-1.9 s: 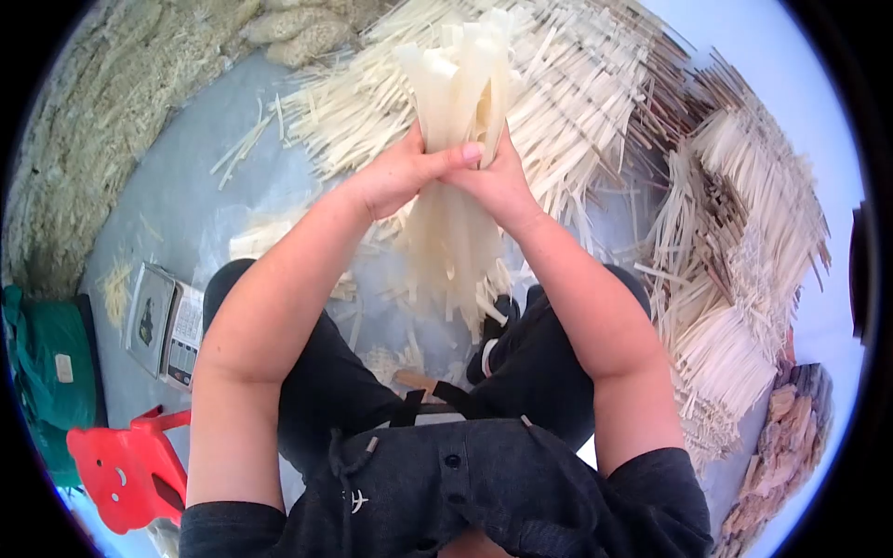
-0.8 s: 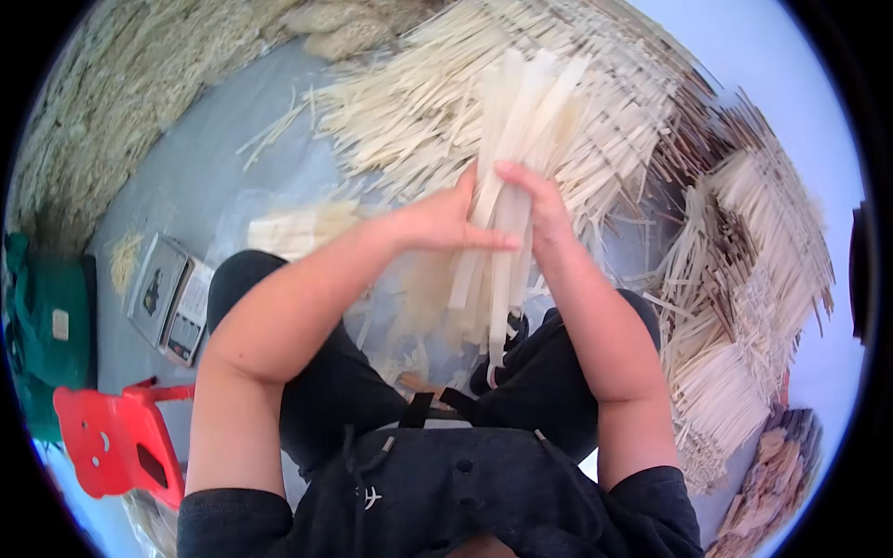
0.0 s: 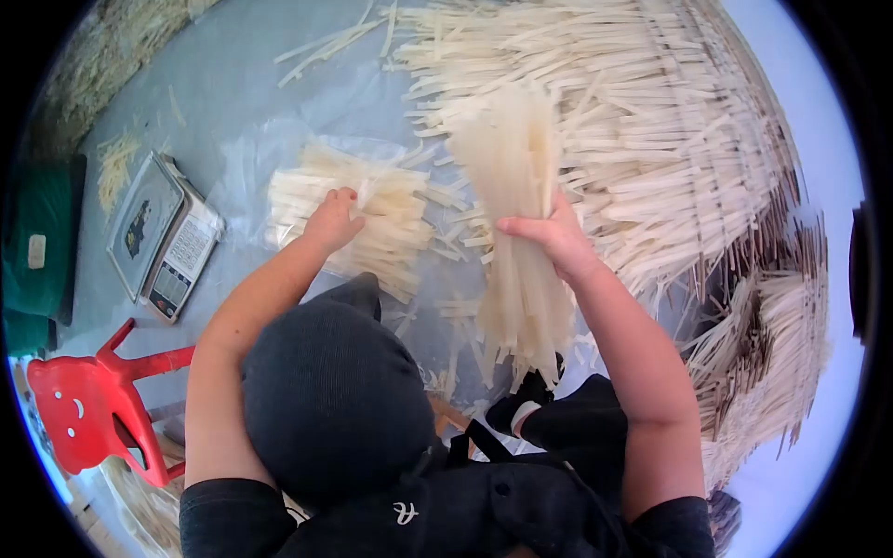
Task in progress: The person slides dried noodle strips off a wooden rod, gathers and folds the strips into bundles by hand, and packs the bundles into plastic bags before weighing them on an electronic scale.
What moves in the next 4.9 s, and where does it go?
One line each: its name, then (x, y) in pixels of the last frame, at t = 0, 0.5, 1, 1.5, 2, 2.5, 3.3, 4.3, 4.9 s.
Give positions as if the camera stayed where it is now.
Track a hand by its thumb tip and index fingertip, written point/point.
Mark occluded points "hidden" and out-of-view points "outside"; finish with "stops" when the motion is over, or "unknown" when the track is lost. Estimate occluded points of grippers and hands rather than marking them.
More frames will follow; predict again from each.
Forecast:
bundle of dried noodle strips: (523, 230) (402, 215) (401, 235) (404, 234) (393, 221) (381, 224) hidden hidden hidden
clear plastic bag of noodle strips: (342, 216) (327, 201) (328, 202) (325, 199) (321, 213) (334, 218) (342, 233) (338, 236) (344, 231)
left hand: (365, 211)/(351, 199) (327, 170)/(333, 174) (318, 169)/(325, 173) (337, 209)/(336, 199) (341, 215)/(343, 200) (326, 229)/(329, 214) (267, 222)/(270, 222) (266, 181)/(268, 184) (237, 181)/(229, 174)
right hand: (507, 220)/(520, 178) (409, 248)/(410, 197) (404, 262)/(390, 208) (407, 248)/(394, 195) (355, 232)/(357, 226) (367, 256)/(360, 219) (428, 243)/(419, 244) (422, 179)/(425, 178) (465, 239)/(469, 225)

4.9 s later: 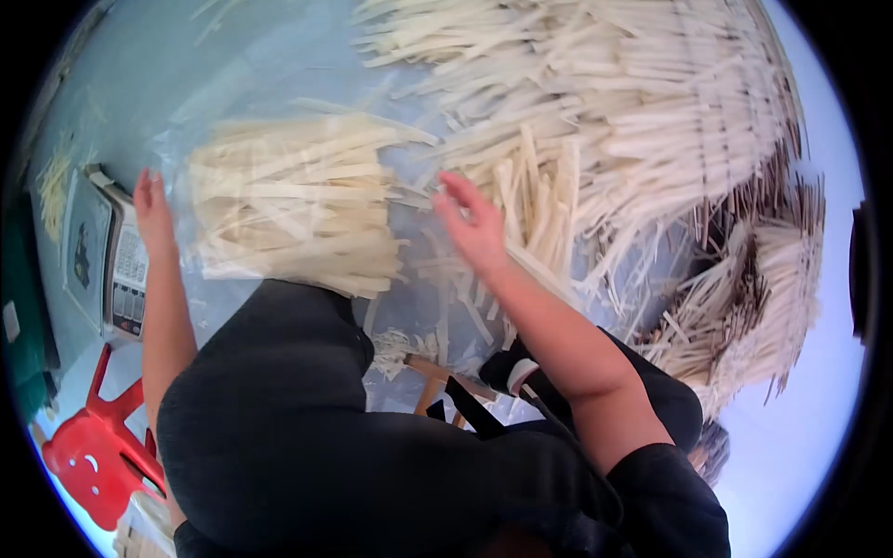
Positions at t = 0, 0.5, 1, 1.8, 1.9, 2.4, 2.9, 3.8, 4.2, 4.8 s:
bundle of dried noodle strips: (530, 209) (530, 209) (539, 227) (520, 231) (514, 232) (508, 242) (495, 242) (545, 317) (617, 468) (618, 455)
left hand: (155, 178)/(147, 170) (513, 205)/(507, 175) (510, 219)/(473, 194) (519, 239)/(478, 216) (520, 239)/(479, 217) (520, 255)/(486, 226) (484, 224)/(469, 221) (585, 244)/(572, 226) (668, 456)/(654, 410) (668, 421)/(656, 382)
right hand: (439, 200)/(442, 179) (529, 271)/(533, 259) (586, 229)/(590, 215) (514, 251)/(547, 221) (514, 245)/(539, 221) (496, 267)/(517, 233) (488, 260)/(530, 215) (583, 324)/(614, 241) (798, 356)/(809, 300) (766, 355)/(773, 304)

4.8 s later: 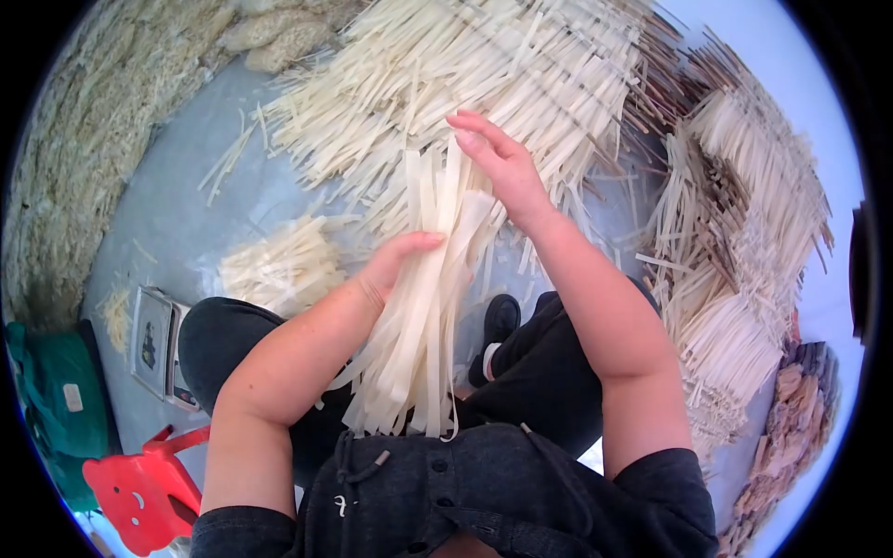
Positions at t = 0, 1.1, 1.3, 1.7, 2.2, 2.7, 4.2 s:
bundle of dried noodle strips: (423, 286) (421, 294) (424, 300) (416, 293) (386, 240) (370, 202) (299, 243)
left hand: (434, 236)/(467, 241) (441, 247)/(469, 260) (446, 245)/(472, 260) (430, 234)/(454, 250) (390, 165)/(394, 165) (369, 149)/(359, 134) (255, 264)/(259, 263)
right hand: (460, 138)/(456, 117) (436, 167)/(416, 166) (438, 178)/(420, 189) (456, 133)/(434, 133) (424, 135)/(443, 112) (361, 255)/(379, 174) (326, 261)/(323, 230)

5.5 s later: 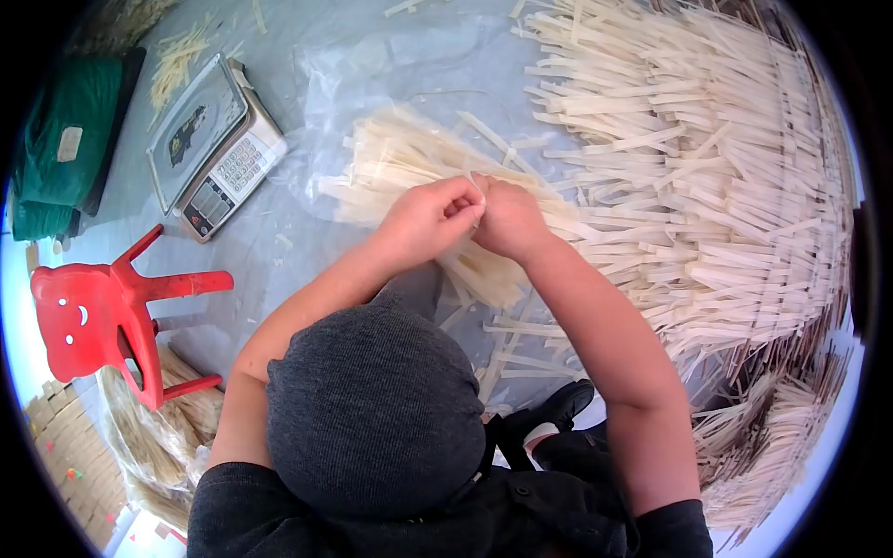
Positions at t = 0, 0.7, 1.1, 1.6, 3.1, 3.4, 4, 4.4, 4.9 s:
clear plastic bag of noodle strips: (412, 188) (419, 186) (436, 197) (427, 202) (494, 234) stops
bundle of dried noodle strips: (481, 209) (460, 193) hidden hidden hidden hidden hidden hidden hidden
long wooden rod: hidden hidden hidden hidden (772, 256) (772, 256) (772, 256) (773, 247) (788, 244)
row of folded dried noodle strips: hidden hidden hidden hidden (689, 232) (689, 232) (689, 232) (698, 230) (715, 229)
left hand: (480, 213)/(476, 207) (484, 209)/(493, 196) (326, 147)/(347, 155) (343, 125)/(340, 132) (816, 420)/(827, 204) (739, 518)/(759, 466) (674, 350)/(666, 330) (671, 339)/(665, 324) (685, 371)/(681, 354)
right hand: (479, 227)/(474, 180) (538, 175)/(546, 176) (559, 217)/(531, 212) (545, 152)/(530, 159) (721, 425)/(725, 407) (699, 423)/(701, 412) (732, 357)/(747, 360) (757, 340)/(748, 348) (762, 365)/(761, 364)

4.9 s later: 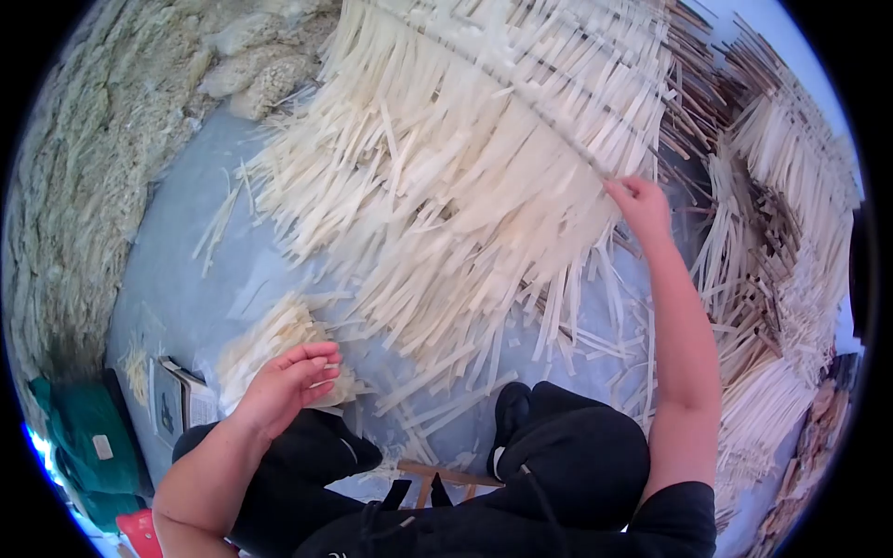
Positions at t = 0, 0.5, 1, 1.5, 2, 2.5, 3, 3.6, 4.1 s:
long wooden rod: (502, 86) (530, 129) (477, 327) (496, 327) (486, 312) (458, 286) (446, 260) (459, 282) (475, 296)
row of folded dried noodle strips: (453, 174) (479, 214) (447, 341) (460, 333) (465, 332) (468, 321) (443, 332) (438, 305) (436, 306)
left hand: (320, 362)/(332, 349) (256, 266)/(248, 228) (361, 282)/(366, 267) (392, 301)/(402, 282) (409, 305)/(420, 288) (414, 293)/(416, 273) (346, 264)/(353, 229) (534, 353)/(549, 317) (543, 338)/(543, 326)
right hand: (609, 188)/(621, 186) (707, 361)/(713, 349) (660, 433)/(670, 425) (641, 396)/(651, 386) (607, 369)/(612, 345) (588, 354)/(593, 331) (561, 365)/(562, 371) (556, 347)/(558, 341) (553, 345)/(561, 345)

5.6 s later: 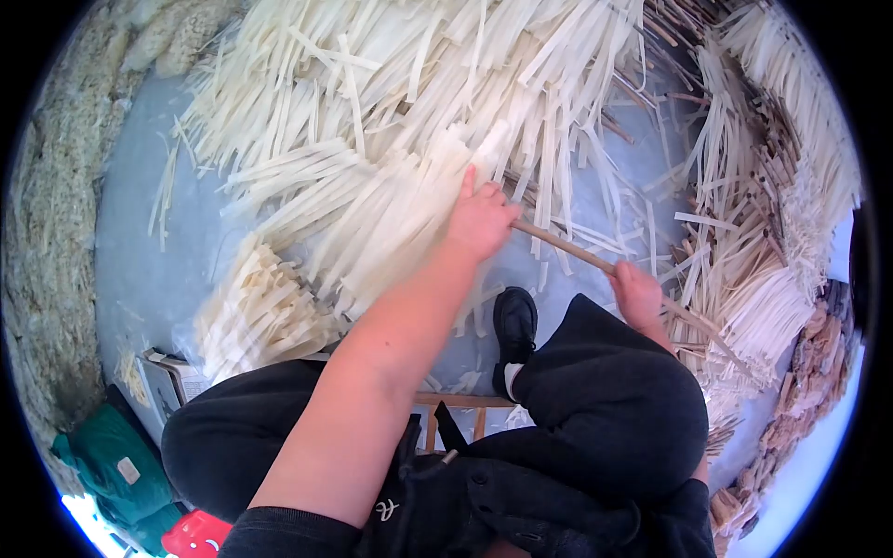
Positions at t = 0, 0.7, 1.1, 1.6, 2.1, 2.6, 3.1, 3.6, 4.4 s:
long wooden rod: (565, 246) (577, 263) (615, 286) (629, 302) (795, 403) (732, 487) (646, 488) hidden hidden
left hand: (505, 225)/(506, 218) (483, 236)/(486, 228) (487, 241)/(489, 231) (517, 260)/(534, 229) (701, 383)/(689, 363) (736, 493)/(751, 478) (539, 372)/(545, 341) (235, 225)/(242, 207) (334, 190)/(319, 147)
right hand: (610, 279)/(620, 274) (591, 283)/(602, 276) (666, 312)/(671, 306) (698, 332)/(702, 325) (799, 404)/(807, 392) (691, 470)/(689, 469) (607, 474)/(603, 478) (780, 390)/(786, 354) (471, 241)/(485, 249)

